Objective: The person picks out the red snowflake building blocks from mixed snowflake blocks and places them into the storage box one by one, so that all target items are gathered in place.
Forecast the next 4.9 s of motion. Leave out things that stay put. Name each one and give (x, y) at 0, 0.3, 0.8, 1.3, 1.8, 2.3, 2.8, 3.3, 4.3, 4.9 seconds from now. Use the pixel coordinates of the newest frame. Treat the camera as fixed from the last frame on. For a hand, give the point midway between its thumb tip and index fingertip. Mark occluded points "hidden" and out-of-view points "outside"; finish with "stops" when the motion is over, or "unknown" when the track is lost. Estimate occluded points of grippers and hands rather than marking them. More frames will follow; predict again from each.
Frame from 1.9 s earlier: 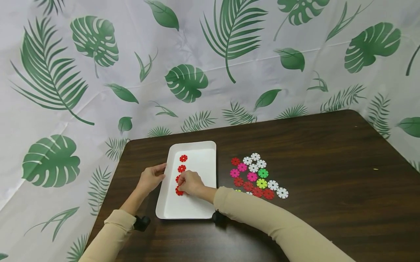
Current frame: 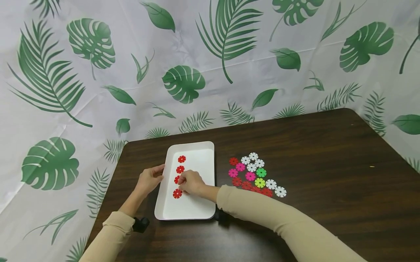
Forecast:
red snowflake block: (267, 193) (267, 193) (267, 193) (267, 193) (267, 193) (267, 193) (267, 193) (268, 191) (256, 189) (208, 192)
right hand: (181, 187) (183, 185) (204, 174) (235, 171) (261, 180) (268, 190) (267, 193) (269, 192) (257, 186) (211, 191)

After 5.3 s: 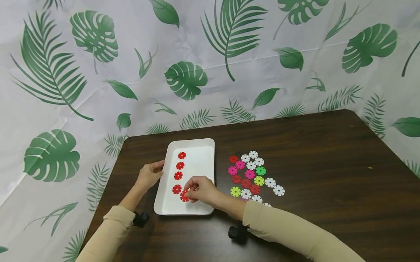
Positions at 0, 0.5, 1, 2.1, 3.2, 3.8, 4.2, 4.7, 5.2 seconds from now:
red snowflake block: (185, 196) (176, 199) (174, 202) stops
right hand: (187, 194) (178, 197) (176, 199) (177, 197) (188, 179) (220, 156) (234, 154) (234, 157) (235, 158)

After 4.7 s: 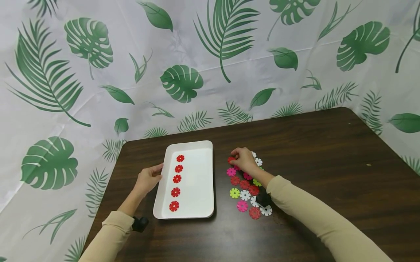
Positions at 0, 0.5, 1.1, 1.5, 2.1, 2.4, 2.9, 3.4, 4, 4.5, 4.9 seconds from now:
red snowflake block: (232, 160) (232, 160) (232, 160) (232, 160) (222, 156) (208, 154) (198, 153) (194, 154) stops
right hand: (232, 158) (233, 160) (234, 159) (234, 157) (224, 153) (212, 152) (201, 150) (196, 152) stops

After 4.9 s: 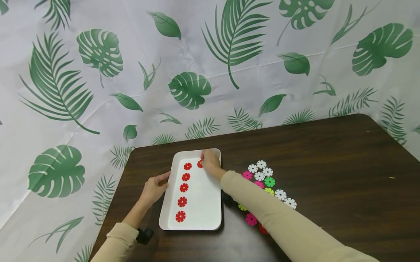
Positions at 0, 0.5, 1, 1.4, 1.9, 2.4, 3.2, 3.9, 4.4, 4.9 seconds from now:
right hand: (204, 161) (204, 160) (202, 159) (207, 155) (225, 155) (236, 160) (243, 168) (244, 185) (243, 191) (243, 191)

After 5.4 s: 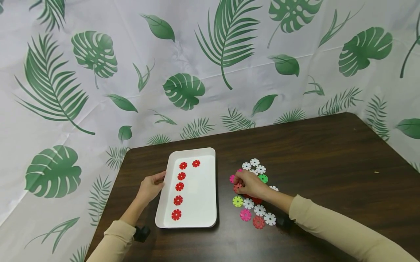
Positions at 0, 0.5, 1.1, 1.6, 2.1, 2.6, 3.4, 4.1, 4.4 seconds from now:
red snowflake block: (238, 188) (239, 186) (234, 179) (213, 170) (195, 168) (194, 172) stops
right hand: (238, 188) (238, 186) (234, 177) (213, 170) (196, 167) (194, 170) (194, 170) (194, 169) (194, 167)

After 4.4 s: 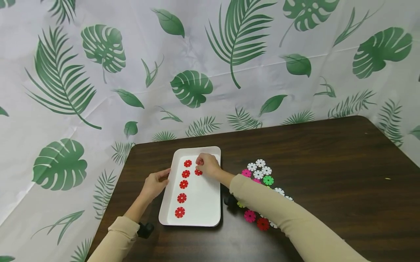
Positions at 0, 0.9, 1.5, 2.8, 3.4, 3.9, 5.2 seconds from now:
right hand: (199, 166) (222, 165) (244, 179) (251, 194) stops

